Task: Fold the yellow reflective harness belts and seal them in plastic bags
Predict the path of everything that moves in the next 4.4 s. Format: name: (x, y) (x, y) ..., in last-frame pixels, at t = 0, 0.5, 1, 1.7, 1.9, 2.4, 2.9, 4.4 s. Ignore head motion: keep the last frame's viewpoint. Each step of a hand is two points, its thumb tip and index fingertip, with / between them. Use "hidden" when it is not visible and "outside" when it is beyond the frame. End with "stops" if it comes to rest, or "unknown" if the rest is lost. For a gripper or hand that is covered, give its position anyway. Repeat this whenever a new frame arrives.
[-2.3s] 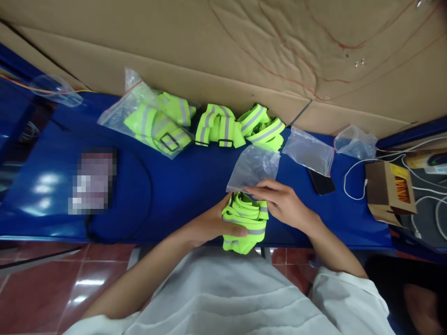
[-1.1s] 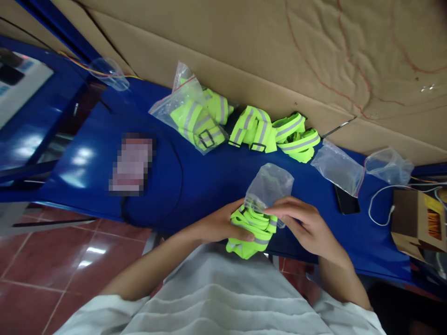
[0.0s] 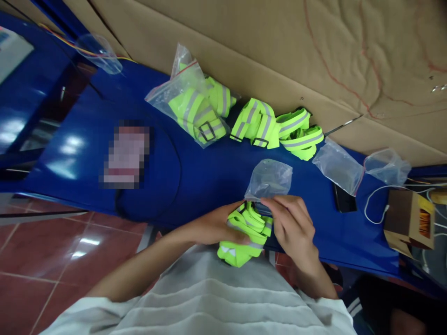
yellow reflective harness belt: (245, 234) (255, 235) (254, 247) (252, 223) (251, 224) (243, 217) (235, 224) (235, 259)
clear zip plastic bag: (270, 181) (274, 181) (279, 178) (272, 162) (265, 160) (254, 162) (250, 180) (222, 207)
left hand: (254, 243)/(260, 211) (262, 257)/(263, 209) (261, 265)/(269, 221) (257, 228)/(256, 190) (254, 231)/(258, 191) (251, 217)/(245, 191) (245, 229)/(233, 197) (215, 259)/(224, 228)
right hand: (272, 213)/(259, 202) (278, 211)/(266, 204) (272, 214)/(262, 208) (277, 214)/(265, 207) (277, 207)/(267, 200) (268, 209)/(260, 208) (249, 225)/(250, 213) (241, 260)/(249, 230)

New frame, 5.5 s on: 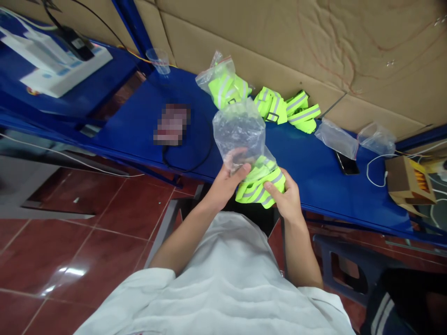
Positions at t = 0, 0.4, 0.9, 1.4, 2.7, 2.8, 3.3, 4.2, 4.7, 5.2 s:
yellow reflective harness belt: (261, 183) (263, 184) (268, 176) (262, 178) (255, 183) (255, 179) (252, 173) (239, 162) (241, 165) (236, 158)
clear zip plastic bag: (240, 136) (242, 142) (246, 144) (237, 149) (239, 142) (240, 141) (236, 150) (226, 140) (228, 133) (225, 136)
left hand: (252, 164)/(248, 151) (253, 172)/(251, 153) (260, 174)/(261, 161) (260, 174)/(253, 159) (252, 168)/(251, 157) (253, 170)/(251, 155) (260, 176)/(256, 164) (249, 166)/(244, 152) (244, 162)/(240, 142) (251, 161)/(245, 150)
right hand: (263, 183)/(267, 168) (265, 181)/(269, 164) (272, 173)/(276, 163) (262, 178)/(273, 161) (258, 176)/(261, 161) (260, 174)/(264, 161) (264, 172)/(275, 164) (259, 167)/(254, 168) (258, 170)/(258, 169) (253, 168)/(259, 161)

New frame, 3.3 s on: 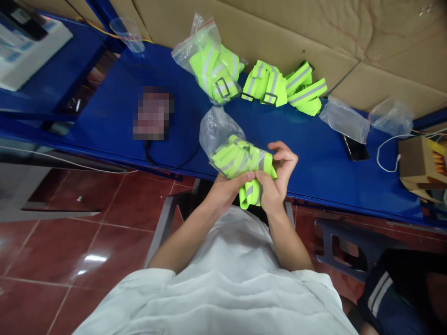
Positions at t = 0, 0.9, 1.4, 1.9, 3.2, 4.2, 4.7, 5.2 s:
yellow reflective harness belt: (246, 167) (230, 156) (232, 159) (227, 151) (240, 141) (249, 155) (260, 171) (243, 153)
clear zip plastic bag: (225, 141) (213, 130) (214, 122) (210, 126) (240, 139) (249, 158) (256, 171) (245, 151)
left hand: (255, 172)/(251, 156) (242, 161)/(236, 143) (234, 157)/(230, 131) (243, 155)/(236, 141) (264, 182)/(264, 163) (249, 192)/(240, 168) (250, 176)/(254, 167) (233, 131)/(241, 136)
right hand: (259, 167)/(272, 157) (254, 160)/(249, 162) (253, 164)/(253, 162) (246, 162)/(254, 153) (256, 174)/(271, 166) (265, 163)/(280, 175) (275, 182)/(283, 182) (271, 173)/(276, 144)

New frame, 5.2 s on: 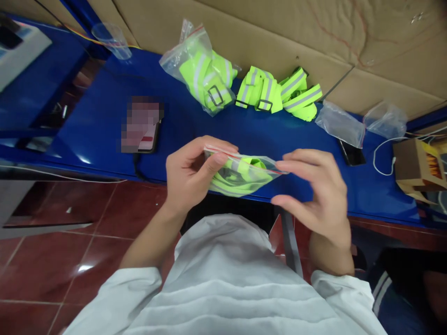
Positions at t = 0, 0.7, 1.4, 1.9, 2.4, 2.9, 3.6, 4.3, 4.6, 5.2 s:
yellow reflective harness belt: (240, 175) (236, 176) (247, 179) (235, 183) (226, 172) (235, 178) (236, 179) (238, 177) (239, 180) (240, 181)
clear zip plastic bag: (242, 172) (238, 172) (248, 176) (238, 179) (228, 168) (235, 173) (237, 174) (239, 173) stops
left hand: (228, 153)/(237, 155) (236, 165)/(243, 155) (233, 161)/(239, 156) (214, 151)/(222, 150) (182, 140)/(198, 147) (233, 157)/(228, 157) (233, 156)/(233, 158) (234, 154)/(238, 156) (236, 156)/(242, 158) (224, 150)/(242, 152)
right hand: (270, 194)/(275, 165) (257, 186)/(238, 178) (274, 183)/(264, 150) (275, 175)/(276, 174) (261, 187)/(260, 166) (266, 167)/(266, 165) (259, 164)/(257, 167) (258, 161)/(255, 160) stops

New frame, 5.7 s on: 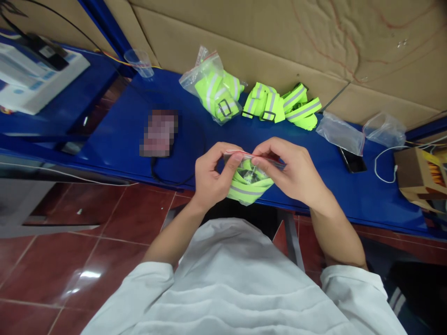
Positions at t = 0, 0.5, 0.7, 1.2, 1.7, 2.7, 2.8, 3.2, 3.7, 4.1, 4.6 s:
yellow reflective harness belt: (248, 181) (235, 150) (227, 148) (227, 139) stops
clear zip plastic bag: (248, 178) (235, 141) (230, 138) (237, 134) stops
clear zip plastic bag: (341, 134) (341, 134) (341, 134) (341, 134) (300, 148) (276, 170) (282, 178) (273, 168) (270, 138) stops
yellow reflective harness belt: (302, 107) (302, 107) (302, 107) (302, 107) (302, 107) (302, 107) (302, 107) (302, 107) (295, 103) (345, 122) (321, 146)
left hand: (241, 152)/(245, 155) (213, 114)/(224, 112) (233, 133)/(218, 107) (245, 157)/(246, 136) (246, 155)/(263, 158) (281, 204)/(271, 179) (261, 189)/(267, 179) (248, 181)/(256, 180) (261, 190)/(261, 180) (279, 182)/(285, 171) (303, 136)/(305, 131)
right hand: (254, 161)/(254, 162) (270, 116)/(265, 117) (270, 114)/(276, 97) (300, 130)/(310, 110) (305, 178)/(296, 170) (298, 197)/(289, 191) (301, 197)/(287, 190) (285, 193)/(274, 183) (295, 115)/(304, 101) (353, 128)/(348, 120) (320, 159)/(329, 141)

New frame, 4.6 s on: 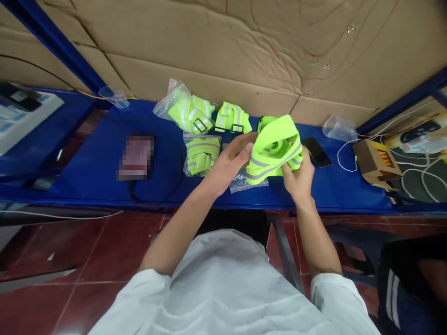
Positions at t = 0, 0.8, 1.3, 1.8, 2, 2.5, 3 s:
yellow reflective harness belt: (275, 149) (225, 176) (223, 155) (258, 157) (254, 159) (241, 156) (247, 139)
left hand: (252, 143)/(260, 139) (223, 175)/(206, 159) (207, 146)/(174, 131) (248, 172)/(233, 145) (249, 150)/(244, 153) (221, 145)/(227, 130) (243, 112)/(248, 88)
right hand: (280, 160)/(286, 144) (256, 190)/(254, 180) (256, 169)/(253, 175) (256, 180)/(258, 187) (262, 177)/(258, 182) (266, 164)/(263, 135) (252, 128)/(253, 89)

